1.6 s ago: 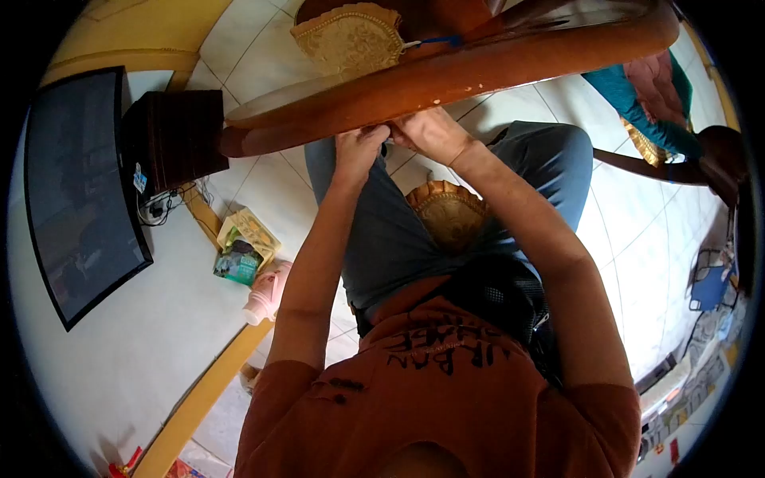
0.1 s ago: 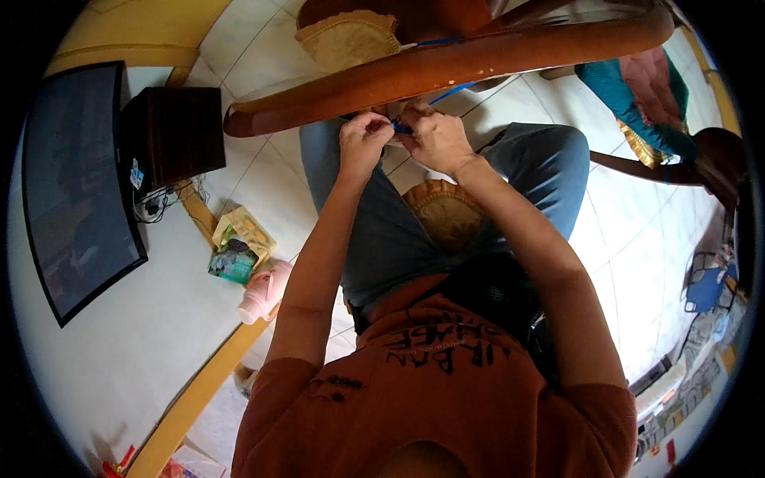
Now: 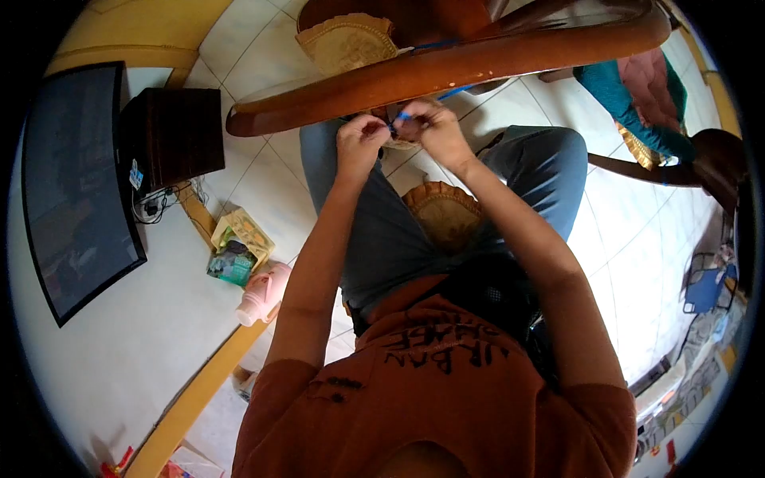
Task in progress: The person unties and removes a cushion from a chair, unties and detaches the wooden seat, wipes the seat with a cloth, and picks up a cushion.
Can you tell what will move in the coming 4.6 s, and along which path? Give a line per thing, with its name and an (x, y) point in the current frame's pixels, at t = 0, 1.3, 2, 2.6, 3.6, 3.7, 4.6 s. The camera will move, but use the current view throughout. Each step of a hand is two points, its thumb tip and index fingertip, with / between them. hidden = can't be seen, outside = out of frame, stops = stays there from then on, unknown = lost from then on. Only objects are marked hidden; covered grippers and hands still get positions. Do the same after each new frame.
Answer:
gold ruffled seat cushion: (347, 43) (331, 43) (366, 29) outside (391, 21) (395, 16) outside
blue ribbon tie: (418, 110) (433, 43) hidden hidden (542, 182) (547, 189) (542, 136)
left hand: (385, 127)/(385, 126) (329, 75)/(319, 64) (378, 65)/(361, 36) (382, 35)/(396, 10) (364, 39)/(348, 32) (354, 28)/(333, 22) (379, 40)/(371, 34)
right hand: (405, 124)/(406, 119) (451, 153)/(451, 140) unknown

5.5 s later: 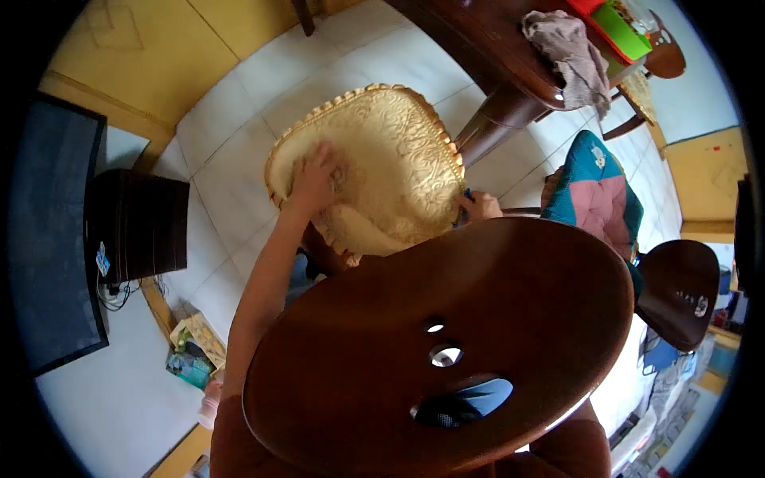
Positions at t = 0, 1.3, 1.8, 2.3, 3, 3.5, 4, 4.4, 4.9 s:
gold ruffled seat cushion: (368, 170) (359, 188) (342, 172) (342, 177) (359, 175) stops
blue ribbon tie: (469, 195) hidden (446, 357) (433, 349) (427, 332) (415, 293) (390, 292) (385, 299) (416, 315)
left hand: (348, 206)/(343, 159) (313, 269)/(310, 263) (330, 280)/(331, 278) (337, 278)/(336, 275) (430, 335)/(426, 334) (391, 311)/(397, 314) (331, 310)/(333, 308) (327, 317)/(332, 318) (379, 344)/(382, 344)
right hand: (458, 214)/(458, 201) (481, 281)/(484, 287) (424, 393)/(432, 387) (407, 386)/(415, 381) (390, 386)/(385, 379) (430, 365)/(423, 359) (399, 332)/(387, 321) (429, 297)/(430, 282) (445, 292)/(446, 286)

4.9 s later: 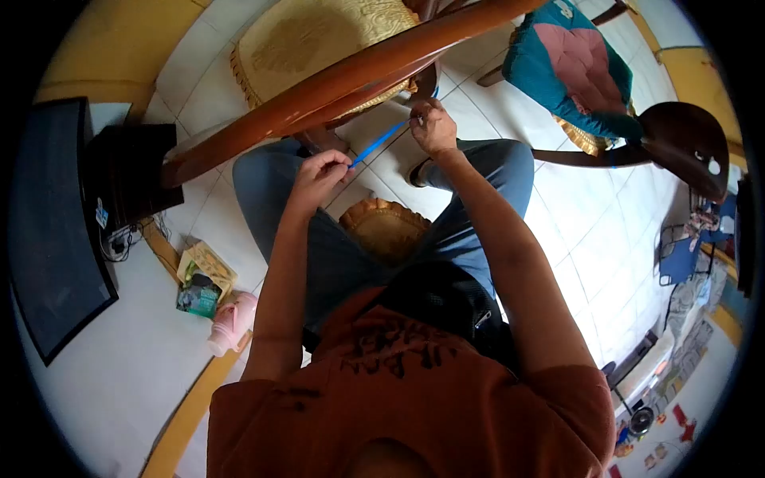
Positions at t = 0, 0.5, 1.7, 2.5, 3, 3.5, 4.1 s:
blue ribbon tie: (385, 137) (413, 112) (440, 91) (430, 63) (442, 91) (457, 96) (461, 95)
left hand: (344, 166)/(349, 167) (405, 113)/(404, 107) (403, 79)/(407, 77) (399, 72)/(397, 70) (413, 94)/(420, 89) (402, 92)/(409, 85) (405, 92)/(405, 79)
right hand: (416, 119)/(415, 113) (414, 141)/(409, 132) (442, 58)/(434, 63) (444, 64)/(436, 53) (462, 118)/(456, 116) (478, 120)/(474, 112) (485, 109)/(482, 109)

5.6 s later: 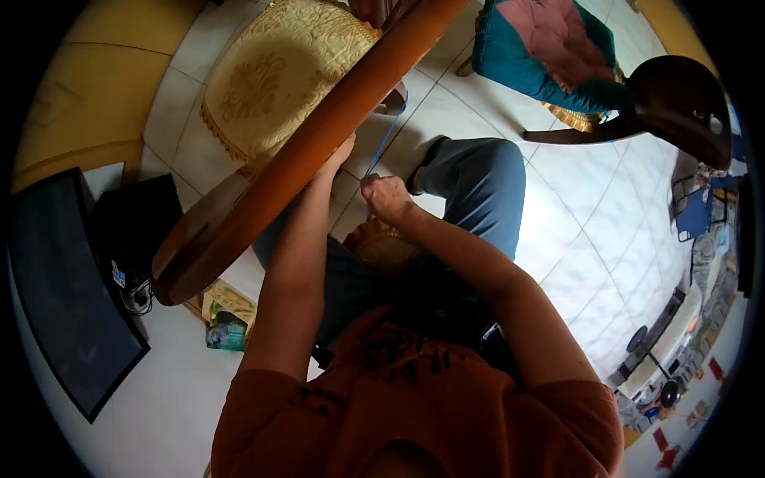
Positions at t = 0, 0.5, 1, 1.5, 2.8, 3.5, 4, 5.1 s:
blue ribbon tie: (381, 147) (380, 152) (401, 128) hidden hidden hidden hidden hidden
left hand: (353, 126)/(344, 111) (364, 132)/(370, 109) (367, 121)/(364, 111) (364, 114)/(358, 109) (372, 102)/(360, 85) (370, 93)/(357, 82) (368, 93)/(355, 85) (366, 112)/(358, 105)
right hand: (373, 197)/(372, 192) (380, 201)/(377, 195) (413, 161)/(403, 160) (391, 131)/(380, 115) (417, 35)/(425, 26) (386, 45)/(395, 42) outside (395, 108)/(388, 115)

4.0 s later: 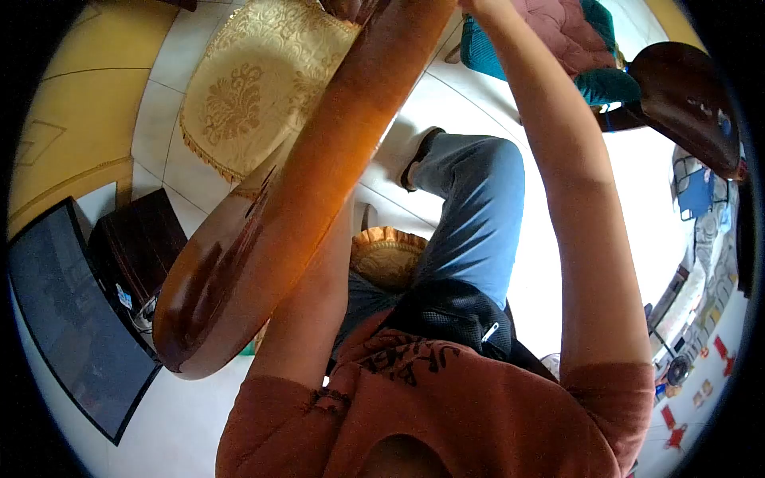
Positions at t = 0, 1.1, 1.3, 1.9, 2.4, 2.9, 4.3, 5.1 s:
gold ruffled seat cushion: (257, 86) (257, 86) (257, 86) (257, 86) (257, 86) (267, 91) (257, 107) (257, 107)
blue ribbon tie: hidden hidden hidden (339, 158) (333, 176) (299, 200) (315, 177) (298, 201)
left hand: (350, 99)/(336, 92) (349, 122)/(340, 114) (351, 157)/(349, 147) (280, 215)/(280, 209) (285, 169)/(291, 166) (281, 178)/(282, 174) (263, 212)/(268, 208) (267, 194)/(273, 192)
right hand: outside (380, 115)/(373, 122) (355, 112)/(352, 116) (334, 166)/(340, 168) (326, 198)/(330, 196) (286, 224)/(291, 222) (277, 226)/(281, 221) (389, 102)/(386, 98)

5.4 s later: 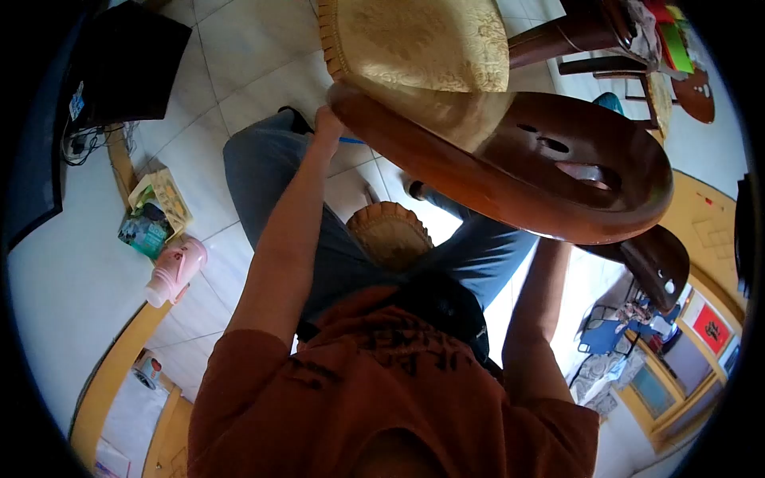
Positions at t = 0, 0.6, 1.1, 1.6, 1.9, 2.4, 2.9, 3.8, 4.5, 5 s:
gold ruffled seat cushion: (414, 42) (411, 34) (382, 37) (385, 58) (386, 62) (388, 64) (397, 74) (421, 83) (432, 86) (425, 84)
dark wooden chair with oval backrest: (490, 137) (480, 110) (497, 119) (535, 127) (592, 157) (608, 183) (605, 164) (503, 126) stops
blue ribbon tie: (351, 140) (359, 140) (387, 157) (414, 176) (416, 176) (426, 170) (461, 168) (482, 170) stops
left hand: (349, 107)/(351, 109) (352, 104)/(352, 102) (357, 129)/(355, 127) (403, 153)/(399, 150) (409, 152)/(403, 148) (418, 152)/(413, 150) (450, 151)/(449, 155) (471, 163)/(473, 143) (460, 161)/(463, 160) (460, 159)/(472, 150)
right hand: (621, 161)/(597, 130) (664, 176)/(647, 146) (670, 164)/(645, 134) (677, 95)/(652, 66) (670, 157)/(667, 124) (672, 167)/(679, 119) (683, 149)/(678, 94) (477, 179)/(472, 175) (474, 161)/(467, 164) (459, 163)/(459, 167)

